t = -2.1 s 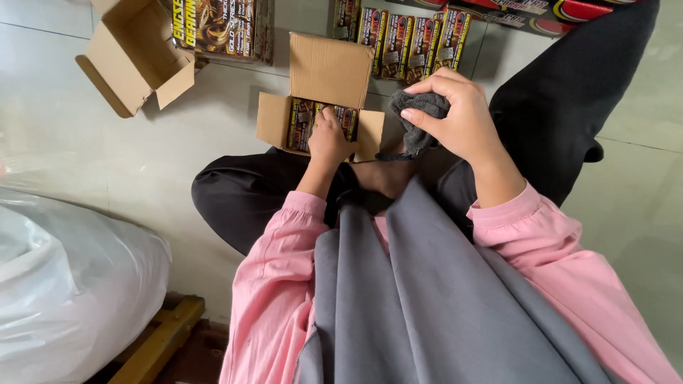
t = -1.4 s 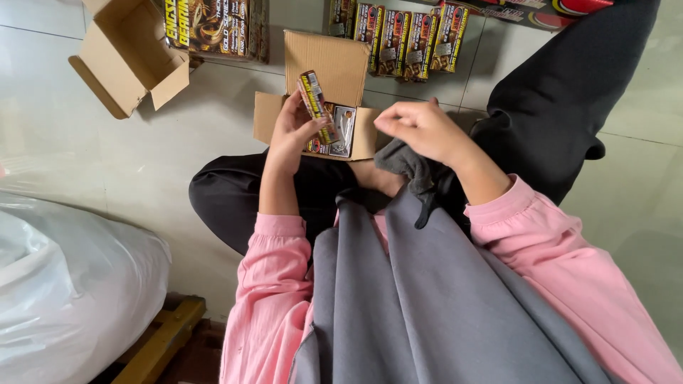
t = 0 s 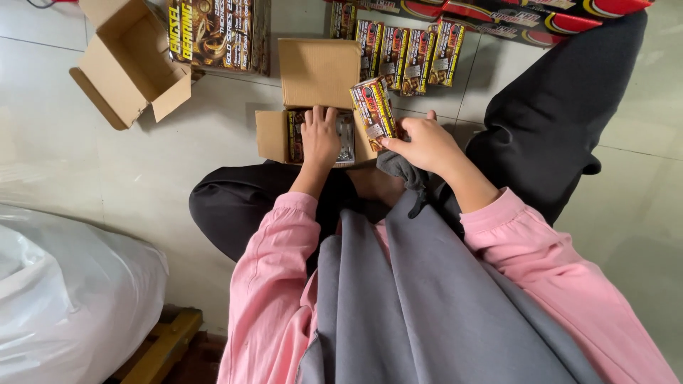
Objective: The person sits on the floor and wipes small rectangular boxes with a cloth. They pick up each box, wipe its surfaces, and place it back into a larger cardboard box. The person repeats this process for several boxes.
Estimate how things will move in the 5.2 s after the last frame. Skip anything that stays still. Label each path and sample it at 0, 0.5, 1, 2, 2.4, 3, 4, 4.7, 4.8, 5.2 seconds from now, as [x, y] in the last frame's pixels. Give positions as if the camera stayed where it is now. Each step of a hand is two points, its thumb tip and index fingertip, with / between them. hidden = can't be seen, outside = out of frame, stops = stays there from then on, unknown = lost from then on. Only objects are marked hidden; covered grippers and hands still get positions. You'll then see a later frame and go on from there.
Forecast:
dark gray and green cloth: [401, 171] [395, 168] [396, 165] [398, 164] [398, 164] [397, 160] [396, 156] [385, 183] stops
small printed hinge box cover: [376, 113] [368, 112] [370, 107] [372, 104] [373, 104] [373, 101] [376, 95] [343, 133] stops
small white tray with metal hinge: [344, 139] [346, 144] [349, 144] [351, 142] [349, 144] [343, 146] [311, 117] hidden hidden hidden
left hand: [329, 130]/[334, 116] [335, 134]/[340, 124] [340, 135]/[344, 131] [345, 135]/[345, 128] [343, 134]/[344, 125] [344, 159]/[343, 125] [326, 134]/[320, 107] [316, 118]/[340, 114] stops
right hand: [383, 143]/[404, 148] [375, 140]/[392, 141] [378, 134]/[395, 136] [378, 133]/[399, 138] [380, 131]/[400, 137] [381, 130]/[400, 134] [381, 125]/[392, 129] [352, 155]/[377, 162] [351, 153]/[377, 162] [353, 153]/[375, 167]

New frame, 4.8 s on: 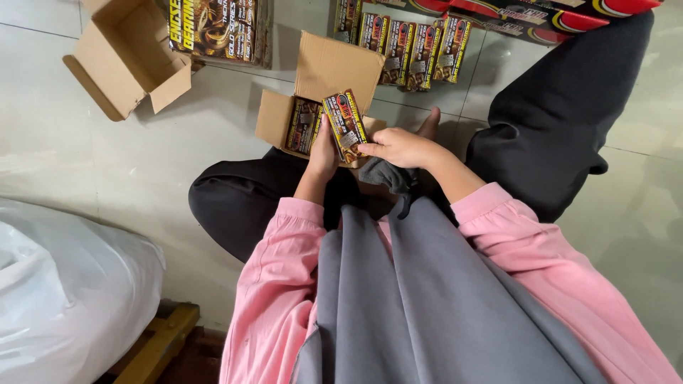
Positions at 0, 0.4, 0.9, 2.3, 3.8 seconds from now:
dark gray and green cloth: [388, 177] [392, 174] [391, 172] [391, 172] [394, 160]
small printed hinge box cover: [346, 126] [348, 126] [346, 126] [333, 135] [348, 138]
left hand: [322, 113]/[345, 109] [319, 114]/[345, 111] [322, 113]/[343, 100] [343, 120]/[324, 114] [341, 132]/[335, 126]
right hand: [355, 147]/[380, 157] [357, 147]/[377, 162] [353, 148]/[367, 166] [356, 142]/[368, 147] [374, 128]/[380, 130]

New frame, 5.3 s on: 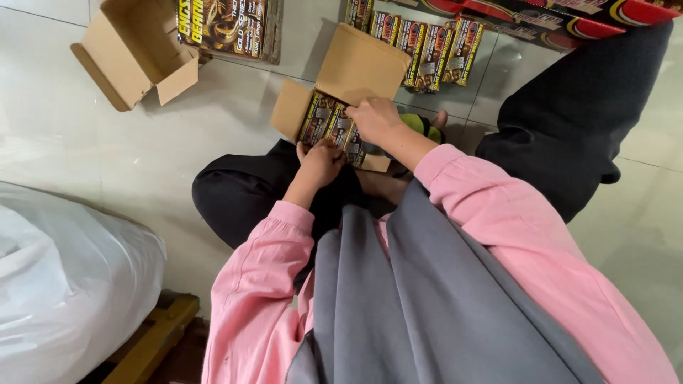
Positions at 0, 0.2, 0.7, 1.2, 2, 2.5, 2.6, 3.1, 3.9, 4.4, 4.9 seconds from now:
dark gray and green cloth: [416, 129] [416, 122] [396, 165] [398, 151] [403, 150] stops
open cardboard carton of small boxes: [338, 117] [341, 120] [340, 110] [340, 113] [342, 110] [344, 110] [345, 108] [345, 107] stops
small printed hinge box cover: [356, 142] [361, 139] [366, 116] [365, 116] [368, 113] stops
left hand: [344, 160]/[344, 155] [350, 171]/[347, 150] [370, 152]/[356, 132] [359, 133]/[353, 124] [357, 113]/[348, 106] [362, 118]/[354, 99] [362, 117]/[350, 98] [358, 111]/[353, 96] [353, 115]/[345, 92] [352, 115]/[342, 95] [350, 112]/[348, 93]
right hand: [362, 118]/[351, 115] [367, 118]/[352, 110] [386, 136]/[393, 140] [384, 119]/[390, 110] [388, 122]/[399, 109] [391, 124]/[404, 112] [392, 122]/[403, 108] stops

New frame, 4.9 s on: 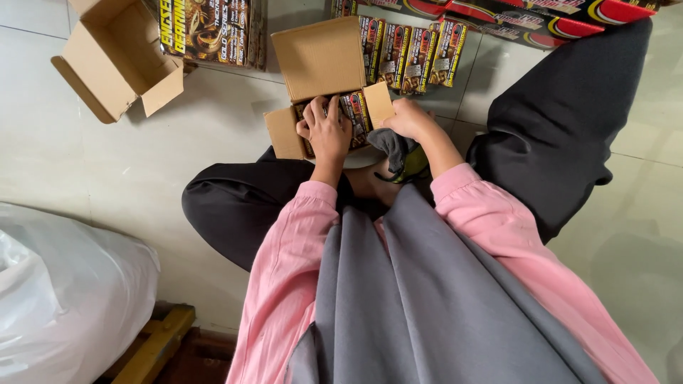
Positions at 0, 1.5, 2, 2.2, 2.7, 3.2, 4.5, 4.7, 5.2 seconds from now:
dark gray and green cloth: [395, 150] [396, 149] [437, 126] [453, 133] [451, 139] [444, 142] [441, 128] stops
left hand: [340, 118]/[336, 100] [359, 161]/[361, 133] [350, 150]/[353, 151] [351, 157]/[359, 122] [324, 151]/[332, 110] [322, 11]/[312, 29] [341, 35]/[323, 38] [346, 34]/[324, 34] [356, 29]/[326, 36]
right hand: [381, 123]/[390, 114] [385, 120]/[394, 120] [423, 94]/[423, 91] [436, 144]/[440, 101] [434, 143]/[435, 110] [427, 141]/[428, 112] [439, 141]/[436, 111] stops

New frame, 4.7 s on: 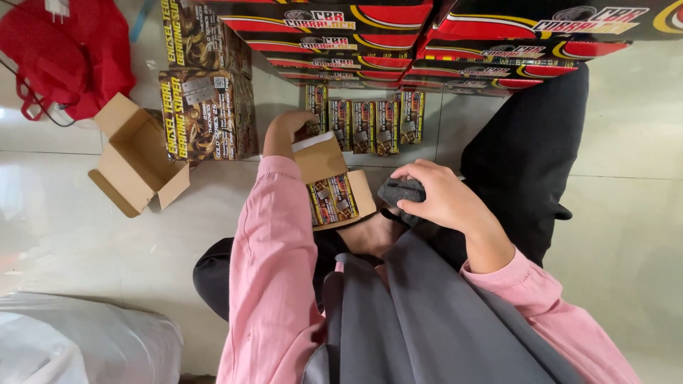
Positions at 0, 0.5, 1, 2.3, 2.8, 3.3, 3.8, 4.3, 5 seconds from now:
dark gray and green cloth: [401, 194] [405, 196] [401, 201] [339, 215] [342, 224] [340, 226] [339, 226] [339, 217] [337, 229]
small yellow and brown hinge boxes: [316, 108] [317, 108] [290, 103] [318, 210] [328, 205] stops
left hand: [319, 117]/[303, 117] [324, 115]/[303, 120] [294, 112]/[282, 118] [299, 196]/[333, 191] [307, 195]/[338, 193] [302, 195]/[333, 193] [301, 191]/[331, 191] [304, 195]/[331, 194] [298, 195]/[322, 193]
right hand: [402, 205]/[396, 180] [404, 207]/[398, 180] [407, 202]/[400, 189] [321, 226]/[303, 227] [319, 236]/[309, 238] [320, 238]/[308, 240] [321, 238]/[308, 237] [324, 226]/[313, 225] [325, 240]/[316, 238]

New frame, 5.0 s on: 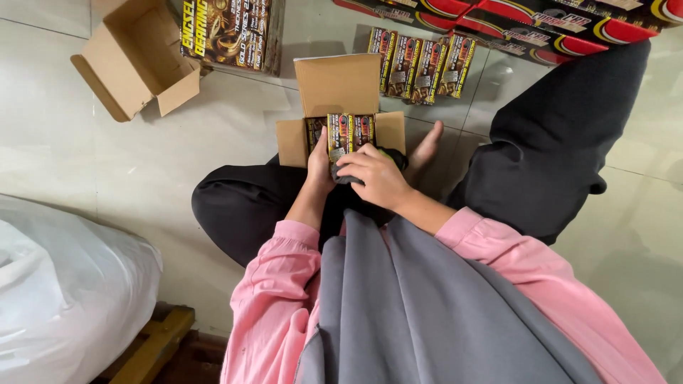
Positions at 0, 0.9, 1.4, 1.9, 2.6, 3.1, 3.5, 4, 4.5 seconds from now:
dark gray and green cloth: [365, 167] [350, 177] [351, 177] [359, 169] [387, 161] [374, 146] [351, 180] [363, 156] [362, 167]
small yellow and brown hinge boxes: [350, 141] [352, 143] [353, 142] [357, 144] [356, 176] [348, 148] [341, 155] [346, 159] [345, 149]
left hand: [321, 129]/[346, 132] [324, 120]/[351, 130] [325, 127]/[348, 139] [337, 129]/[354, 145] [367, 159]/[369, 158] [337, 132]/[348, 129] [331, 130]/[349, 140] [340, 131]/[347, 138] [330, 128]/[342, 135]
right hand: [349, 177]/[341, 173] [348, 178]/[336, 177] [348, 180]/[338, 179] [352, 175]/[343, 169] [367, 151]/[367, 134] [358, 155]/[362, 135] [339, 189]/[337, 182] [344, 156]/[348, 148] [337, 180]/[338, 177]

